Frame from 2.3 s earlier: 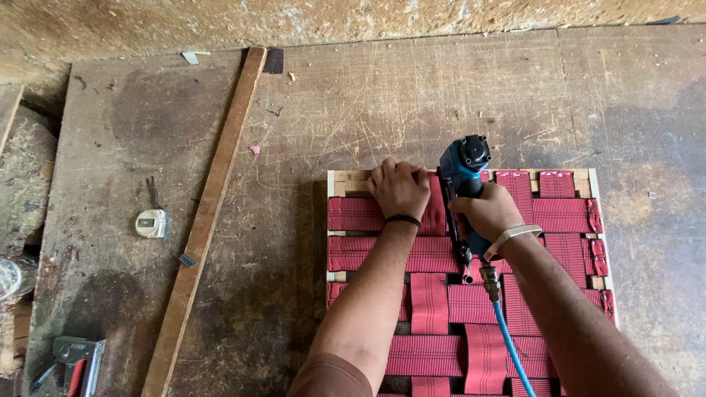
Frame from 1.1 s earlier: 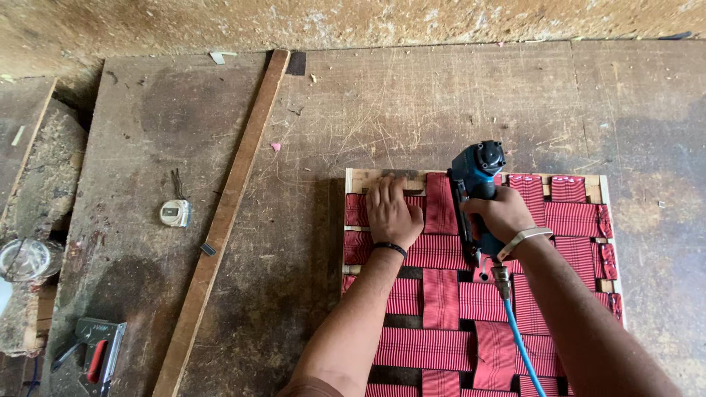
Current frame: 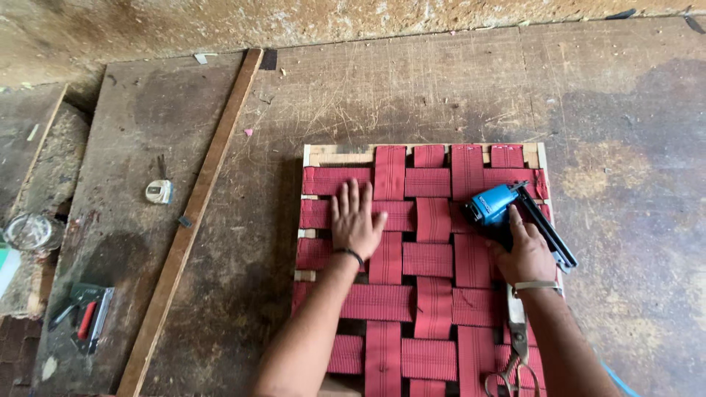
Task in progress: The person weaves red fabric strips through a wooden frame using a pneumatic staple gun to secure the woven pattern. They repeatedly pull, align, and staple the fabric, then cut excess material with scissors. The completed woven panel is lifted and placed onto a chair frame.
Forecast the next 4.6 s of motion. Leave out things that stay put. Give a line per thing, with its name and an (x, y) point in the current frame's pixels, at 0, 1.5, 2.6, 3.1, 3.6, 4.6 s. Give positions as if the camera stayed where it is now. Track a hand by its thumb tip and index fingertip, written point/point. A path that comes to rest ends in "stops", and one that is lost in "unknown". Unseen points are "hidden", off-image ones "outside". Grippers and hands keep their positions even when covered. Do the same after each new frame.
blue pneumatic staple gun: (514, 218) (517, 241) stops
red webbing strip: (434, 303) (444, 390) (436, 369) (442, 395) outside outside
left hand: (384, 210)/(366, 181) (424, 345)/(419, 355) (439, 334)/(439, 348) (444, 388)/outside outside outside
right hand: (487, 246)/(514, 207) (464, 394)/outside outside/(479, 357) outside/(478, 353) outside/(470, 351) (453, 389)/(467, 334)

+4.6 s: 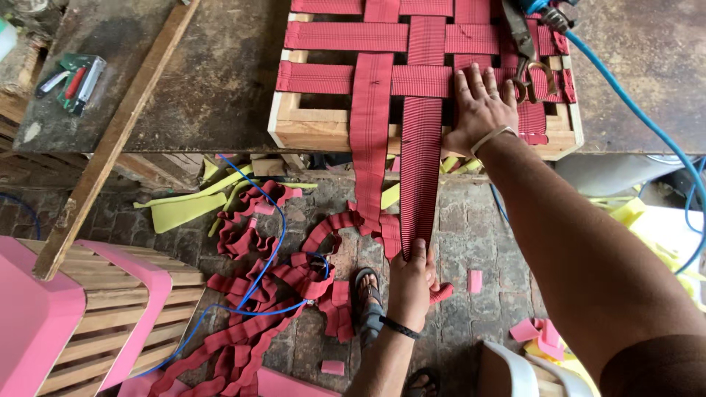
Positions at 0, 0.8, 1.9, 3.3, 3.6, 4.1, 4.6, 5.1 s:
blue pneumatic staple gun: (543, 7) hidden outside (465, 104) (468, 40) outside stops
red webbing strip: (420, 165) (422, 143) (438, 140) (452, 134) (439, 134) outside stops
red webbing strip: (371, 121) (371, 121) (371, 121) (371, 121) (371, 121) (371, 121) (397, 103) (400, 134)
left hand: (420, 240)/(432, 261) (413, 185)/(403, 196) (423, 174)/(418, 181) (438, 178)/(426, 185) (434, 180)/(436, 200) (360, 103)/(362, 104) (393, 30)/(414, 45) (408, 59)/(407, 67)
right hand: (447, 140)/(465, 67) (442, 145)/(473, 63) (542, 40)/(567, 38) (445, 156)/(458, 173) (459, 91)/(472, 80) (387, 97)/(421, 83) (405, 70)/(392, 79) (391, 133)/(416, 59)

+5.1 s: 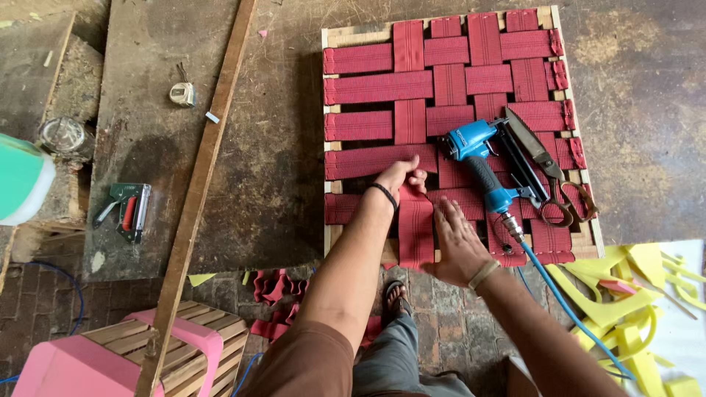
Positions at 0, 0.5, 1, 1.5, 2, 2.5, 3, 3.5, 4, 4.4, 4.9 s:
blue pneumatic staple gun: (491, 163) (491, 163) (491, 163) (491, 163) (491, 163) (491, 163) (491, 163) (491, 163) (491, 163) (501, 124) (471, 271)
wooden frame with woven red webbing: (452, 132) (452, 132) (442, 126) (411, 149) (467, 137) (462, 136) (453, 132) (451, 118) stops
red webbing strip: (415, 221) (412, 207) (405, 204) (395, 225) (399, 196) (408, 208) (410, 205) (411, 196) (412, 198) (420, 200) (422, 203)
left hand: (417, 154)/(416, 162) (417, 171)/(424, 188) (412, 227)/(422, 242) (418, 250)/(432, 264) (399, 224)/(407, 235) (412, 244)/(420, 261) (417, 239)/(420, 253) (424, 248)/(428, 257) (425, 254)/(428, 262) (434, 252)/(437, 261) (438, 251)/(439, 263)
right hand: (416, 264)/(433, 197) (431, 245)/(433, 187) (426, 233)/(426, 163) (449, 248)/(421, 179) (412, 239)/(447, 175) (428, 231)/(442, 171) (431, 242)/(438, 174) (437, 252)/(440, 179) (445, 246)/(452, 173) (465, 152)/(510, 110) (459, 291)/(466, 293)

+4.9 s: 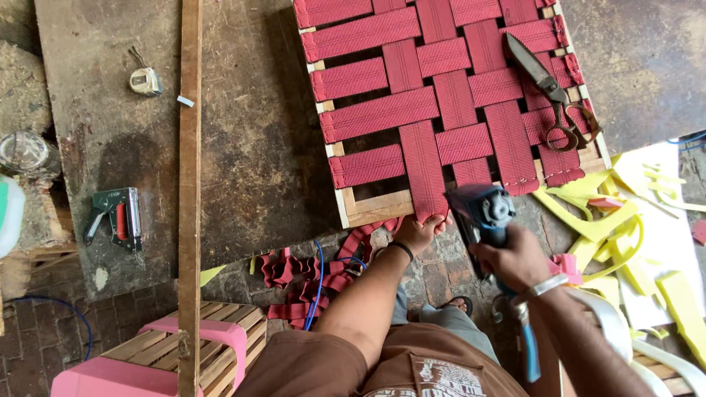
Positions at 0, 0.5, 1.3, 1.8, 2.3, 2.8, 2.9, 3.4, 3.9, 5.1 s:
blue pneumatic staple gun: (485, 226) (470, 240) (455, 239) (494, 243) (444, 198) (314, 182) (281, 178) (196, 179) (235, 161) (224, 174)
red webbing strip: (424, 171) (421, 175) (424, 169) (422, 176) (332, 135) stops
left hand: (442, 213)/(444, 223) (442, 216)/(442, 225) (442, 223)/(442, 220) (444, 217)/(449, 221) (394, 232)/(386, 208) (301, 232)/(281, 242) (266, 257)/(263, 253) outside outside (130, 153)/(129, 147)
right hand: (473, 245)/(479, 246) (461, 255)/(470, 263) (443, 255)/(457, 258) (475, 255)/(482, 262) (435, 216)/(424, 201) (308, 198)/(288, 182) (278, 194)/(262, 179) (213, 193)/(226, 186) (250, 181)/(263, 177) (231, 191)/(246, 189)

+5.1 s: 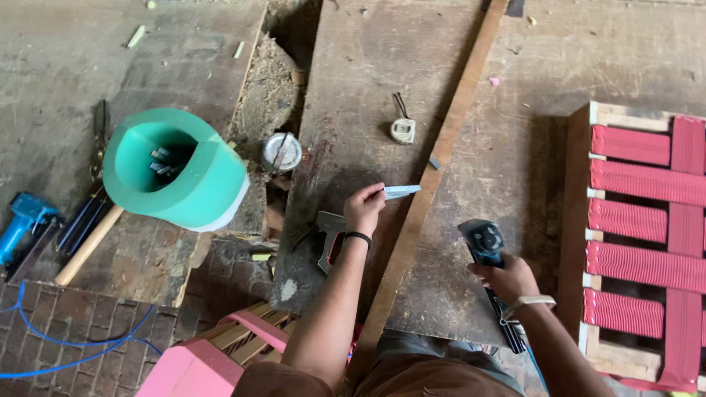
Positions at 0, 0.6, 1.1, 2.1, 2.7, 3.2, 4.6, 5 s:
blue pneumatic staple gun: (488, 256) (661, 309) outside outside outside outside outside outside
wooden frame with woven red webbing: (656, 248) (656, 248) (656, 248) (656, 248) (656, 248) outside (700, 244) (700, 244)
red webbing strip: (682, 331) (682, 331) (682, 331) (689, 309) (631, 304) (630, 322) (623, 309) (588, 284)
strip of staples: (402, 190) (429, 195) outside hidden hidden hidden hidden hidden
strip of staples: (397, 193) (382, 182) stops
strip of staples: (399, 192) (421, 196) (411, 216) stops
left hand: (385, 189)/(384, 182) (417, 198)/(409, 180) (691, 328)/outside outside/(698, 369) (625, 333)/(600, 332) (626, 379)/(610, 373) (642, 373)/(611, 356) (594, 332)/(560, 336)
right hand: (474, 269)/(484, 270) (624, 315)/(597, 278) outside outside outside outside outside (663, 375)/(701, 329)

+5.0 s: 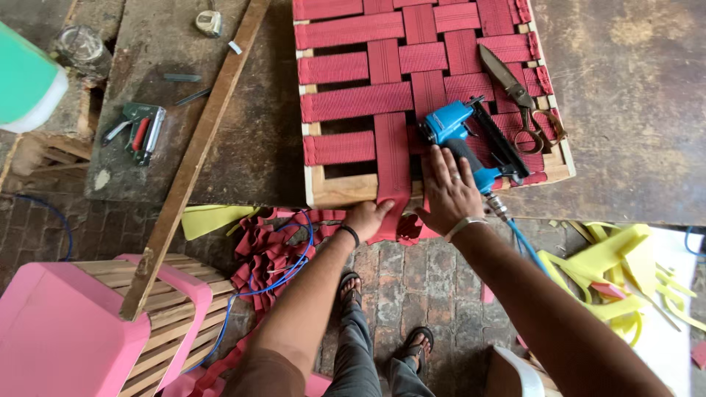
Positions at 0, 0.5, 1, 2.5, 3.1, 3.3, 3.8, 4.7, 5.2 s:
blue pneumatic staple gun: (472, 143) (472, 143) (472, 143) (421, 212) (430, 212) (474, 211) (594, 165) (567, 68) (533, 49)
wooden frame with woven red webbing: (428, 77) (428, 77) (428, 77) (428, 77) (428, 77) (428, 77) (417, 68) (469, 83) (448, 100)
red webbing strip: (393, 160) (397, 164) (397, 173) (413, 161) (414, 156) (404, 156) (384, 146) (407, 162) (407, 162)
large metal scissors: (521, 99) (521, 99) (521, 99) (521, 99) (521, 99) (521, 99) (521, 99) (521, 99) (501, 137)
left hand: (393, 199)/(380, 216) (389, 193)/(390, 199) (399, 230)/(409, 246) (415, 217)/(414, 233) (415, 214)/(417, 230) (408, 206)/(413, 225) (396, 205)/(389, 210) (503, 232)/(502, 199) (505, 171)/(480, 166)
right hand: (417, 208)/(428, 153) (412, 186)/(406, 134) (424, 181)/(401, 129) (421, 243)/(430, 243) (430, 239)/(439, 242) (459, 234)/(469, 235) (582, 198)/(603, 160) (556, 112)/(555, 71) (521, 104)/(516, 76)

